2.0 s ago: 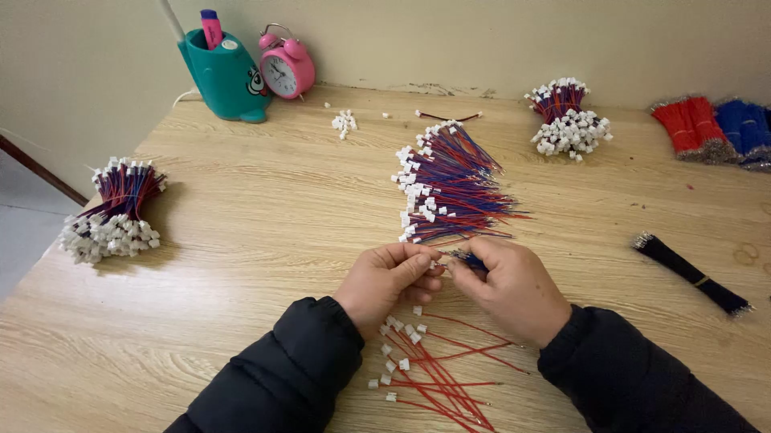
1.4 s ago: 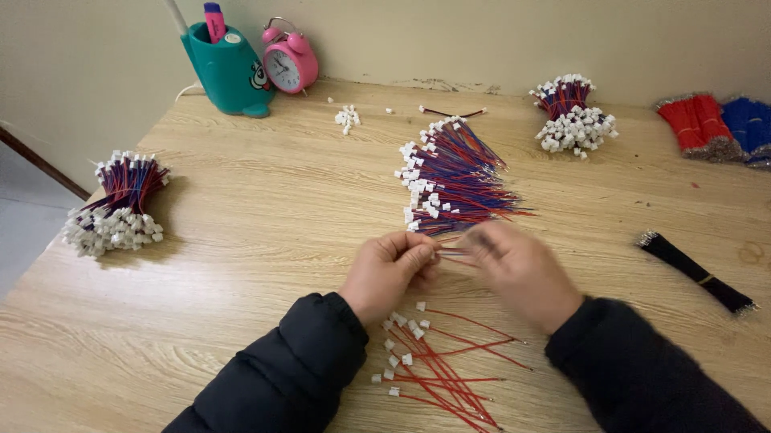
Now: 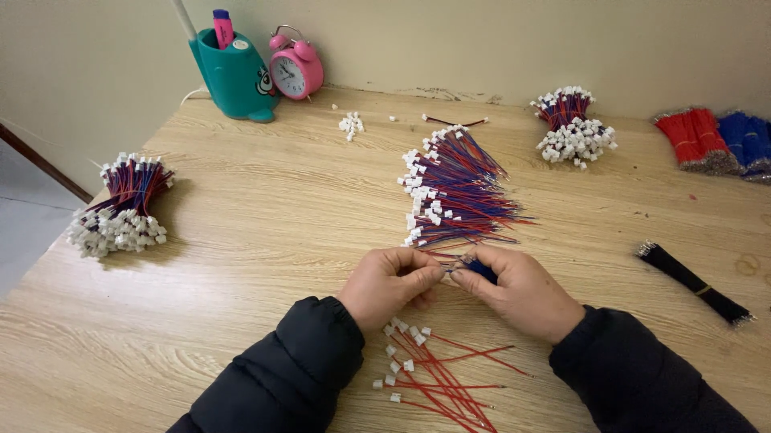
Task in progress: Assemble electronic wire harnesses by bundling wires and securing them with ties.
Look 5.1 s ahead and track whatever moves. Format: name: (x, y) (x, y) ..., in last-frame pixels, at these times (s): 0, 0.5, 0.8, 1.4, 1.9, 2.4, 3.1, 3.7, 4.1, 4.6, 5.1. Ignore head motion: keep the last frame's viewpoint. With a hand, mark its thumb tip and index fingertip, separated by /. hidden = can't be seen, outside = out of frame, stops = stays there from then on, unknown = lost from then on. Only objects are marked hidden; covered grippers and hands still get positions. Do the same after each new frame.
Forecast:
bunch of blue wires: (479, 268) (483, 262) (486, 263) (481, 264) (480, 266) (479, 270) (476, 272) (517, 225) (476, 262) (479, 271) (482, 263)
red wire with white connector: (477, 350) (477, 350) (477, 350) (477, 350) (477, 350) (477, 350) (477, 350) (477, 350) (471, 340) (451, 281) (449, 276)
left hand: (441, 273)/(440, 272) (435, 271)/(439, 265) (430, 270)/(437, 257) (433, 270)/(435, 252) (431, 268)/(434, 250) (433, 267)/(435, 251) (439, 275)/(442, 256) (428, 275)/(431, 250) (434, 336)/(424, 324) (441, 277)/(443, 265) (433, 270)/(437, 266)
right hand: (455, 273)/(454, 275) (459, 270)/(460, 272) (462, 272)/(461, 272) (458, 277)/(464, 276) (464, 271)/(462, 271) (458, 275)/(465, 280) (457, 276)/(461, 280) (501, 226)/(498, 228) (463, 265)/(458, 265) (458, 273)/(457, 278) (464, 270)/(458, 269)

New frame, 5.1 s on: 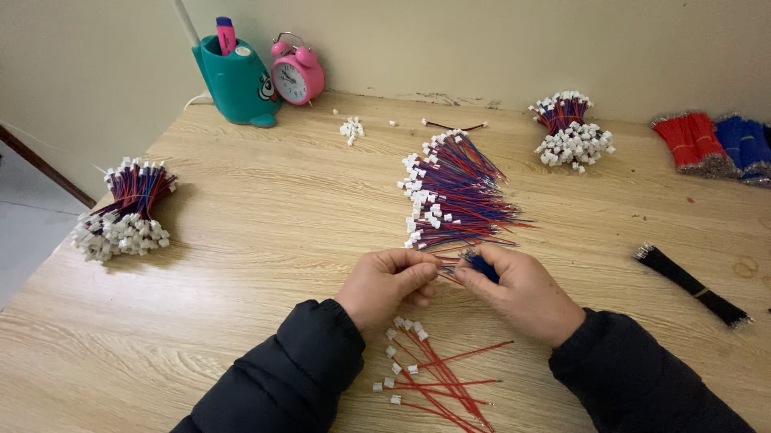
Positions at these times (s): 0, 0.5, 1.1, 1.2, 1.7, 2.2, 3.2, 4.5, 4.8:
bunch of blue wires: (481, 265) (481, 266) (476, 272) (476, 272) (470, 274) (504, 233) (466, 275) (470, 269) (478, 269)
red wire with white connector: (448, 278) (447, 279) (445, 277) (446, 278) (445, 280) (465, 282) hidden hidden hidden
left hand: (433, 272)/(436, 268) (427, 268)/(432, 249) (434, 277)/(434, 251) (435, 277)/(433, 252) (443, 279)/(442, 253) (436, 313)/(446, 286) (433, 282)/(437, 272) (439, 279)/(439, 276) (430, 271)/(438, 264)
right hand: (463, 272)/(457, 271) (462, 270)/(456, 271) (460, 277)/(461, 276) (460, 278)/(463, 276) (456, 279)/(459, 279) (489, 237)/(483, 239) (452, 277)/(447, 291) (450, 278)/(451, 285) (455, 274)/(456, 276)

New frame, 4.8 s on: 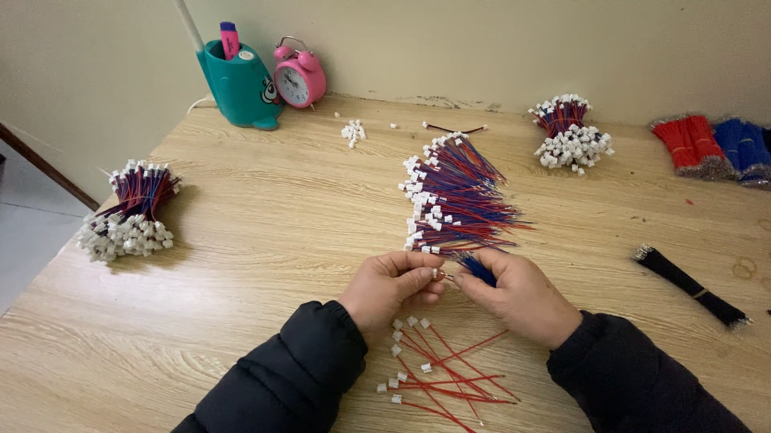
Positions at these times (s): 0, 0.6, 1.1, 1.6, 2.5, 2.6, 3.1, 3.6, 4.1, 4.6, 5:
bunch of blue wires: (478, 269) (476, 270) (475, 271) (467, 277) (471, 330) (472, 324) (491, 295) (496, 276) (474, 276) (473, 283) (485, 275)
red wire with white connector: (467, 349) (467, 349) (467, 349) (467, 349) (461, 359) (460, 349) (473, 315) (469, 287) (454, 286) (454, 289) (454, 282)
left hand: (431, 272)/(439, 265) (433, 274)/(441, 266) (434, 273)/(440, 265) (438, 276)/(443, 271) (428, 274)/(436, 257) (435, 281)/(447, 270) (447, 305)/(461, 295) (451, 305)/(448, 266) (444, 280)/(448, 272) (447, 283)/(449, 279) (437, 276)/(445, 270)
right hand: (456, 275)/(456, 276) (458, 281)/(461, 281) (459, 283)/(467, 281) (455, 283)/(472, 286) (468, 358)/(475, 341) (473, 350)/(476, 336) (490, 310)/(490, 303) (486, 292)/(490, 287) (464, 285)/(459, 287) (460, 291)/(458, 289) (462, 283)/(464, 283)

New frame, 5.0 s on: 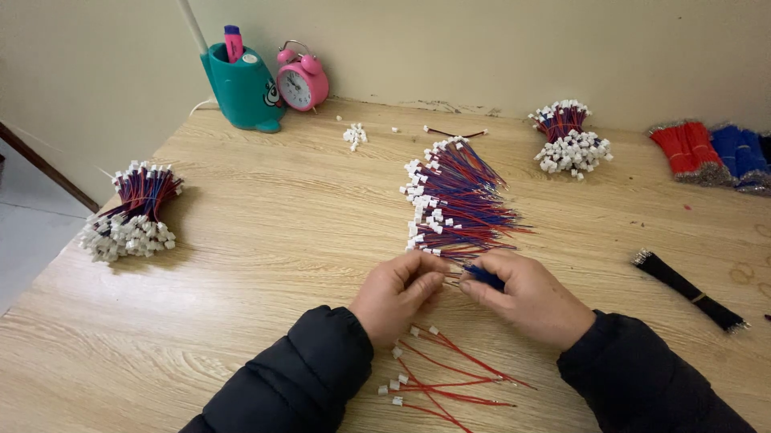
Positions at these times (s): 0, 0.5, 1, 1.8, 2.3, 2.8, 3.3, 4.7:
bunch of blue wires: (485, 277) (486, 273) (482, 274) (473, 278) (476, 278) (474, 278) (470, 278) (467, 270)
red wire with white connector: (454, 284) (455, 282) (453, 280) (449, 282) (449, 281) (450, 282) (448, 285) (453, 267)
left hand: (438, 278)/(446, 271) (438, 277)/(446, 271) (441, 279)/(444, 270) (439, 280)/(443, 270) (437, 279)/(440, 271) (439, 281)/(442, 272) (440, 283)/(444, 271) (440, 346)/(435, 335)
right hand: (463, 285)/(464, 285) (469, 279)/(468, 280) (464, 279)/(468, 278) (462, 287)/(482, 290) (463, 283)/(478, 286) (463, 284)/(485, 293) (458, 283)/(462, 284) (460, 276)/(465, 285)

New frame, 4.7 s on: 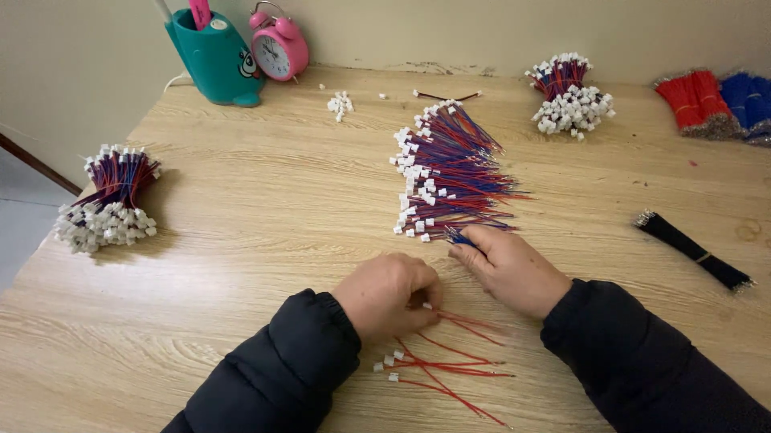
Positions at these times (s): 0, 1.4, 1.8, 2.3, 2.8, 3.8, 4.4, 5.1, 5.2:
bunch of blue wires: (463, 241) (476, 241) (474, 243) (471, 250) (468, 252) (442, 289) (462, 265) (452, 254) (451, 253)
red wire with white connector: (467, 327) (443, 255) (443, 255) (442, 257) (463, 290) (451, 253) (454, 241) hidden hidden
red wire with white connector: hidden (456, 326) (456, 326) (456, 326) (456, 326) (427, 300) (435, 262) (440, 266) (440, 266)
red wire with white connector: hidden (461, 316) (461, 316) (461, 316) (461, 316) (427, 304) (439, 277) (460, 311) (460, 311)
left hand: (437, 319)/(432, 309) (429, 250)/(433, 244) (422, 248)/(425, 229) (423, 249)/(424, 232) (428, 247)/(423, 233) (427, 250)/(432, 240) (423, 244)/(430, 246) (434, 259)/(436, 260) (435, 258)/(431, 265)
right hand: (455, 247)/(462, 256) (453, 246)/(441, 238) (454, 253)/(452, 253) (453, 258)/(454, 259) (450, 260)/(454, 265) (436, 306)/(453, 299) (452, 282)/(467, 280) (447, 265)/(440, 267) (448, 263)/(448, 272)

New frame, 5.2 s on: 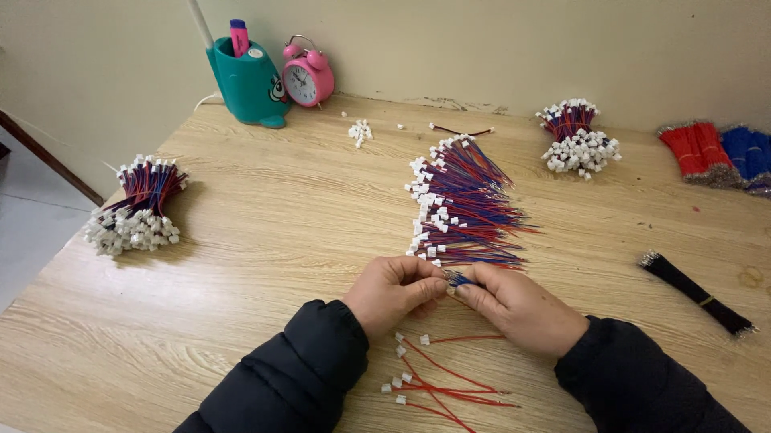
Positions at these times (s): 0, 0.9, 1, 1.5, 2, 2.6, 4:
bunch of blue wires: (461, 280) (482, 270) (485, 269) (488, 272) (480, 274) (494, 258) (485, 278)
red wire with white connector: (451, 292) (452, 282) (452, 280) (451, 280) (451, 281) (468, 283) hidden
red wire with white connector: (467, 337) (467, 337) (467, 337) (467, 337) (467, 337) (467, 337) (458, 289)
left hand: (445, 284)/(442, 290) (441, 273)/(438, 277) (438, 271)/(444, 270) (436, 269)/(444, 268) (438, 274)/(446, 269) (424, 258)/(432, 258) (444, 280)/(446, 276)
right hand: (458, 290)/(458, 298) (458, 280)/(461, 283) (463, 274)/(459, 274) (462, 283)/(464, 279) (463, 283)/(480, 293) (486, 263)/(474, 255) (465, 285)/(467, 279)

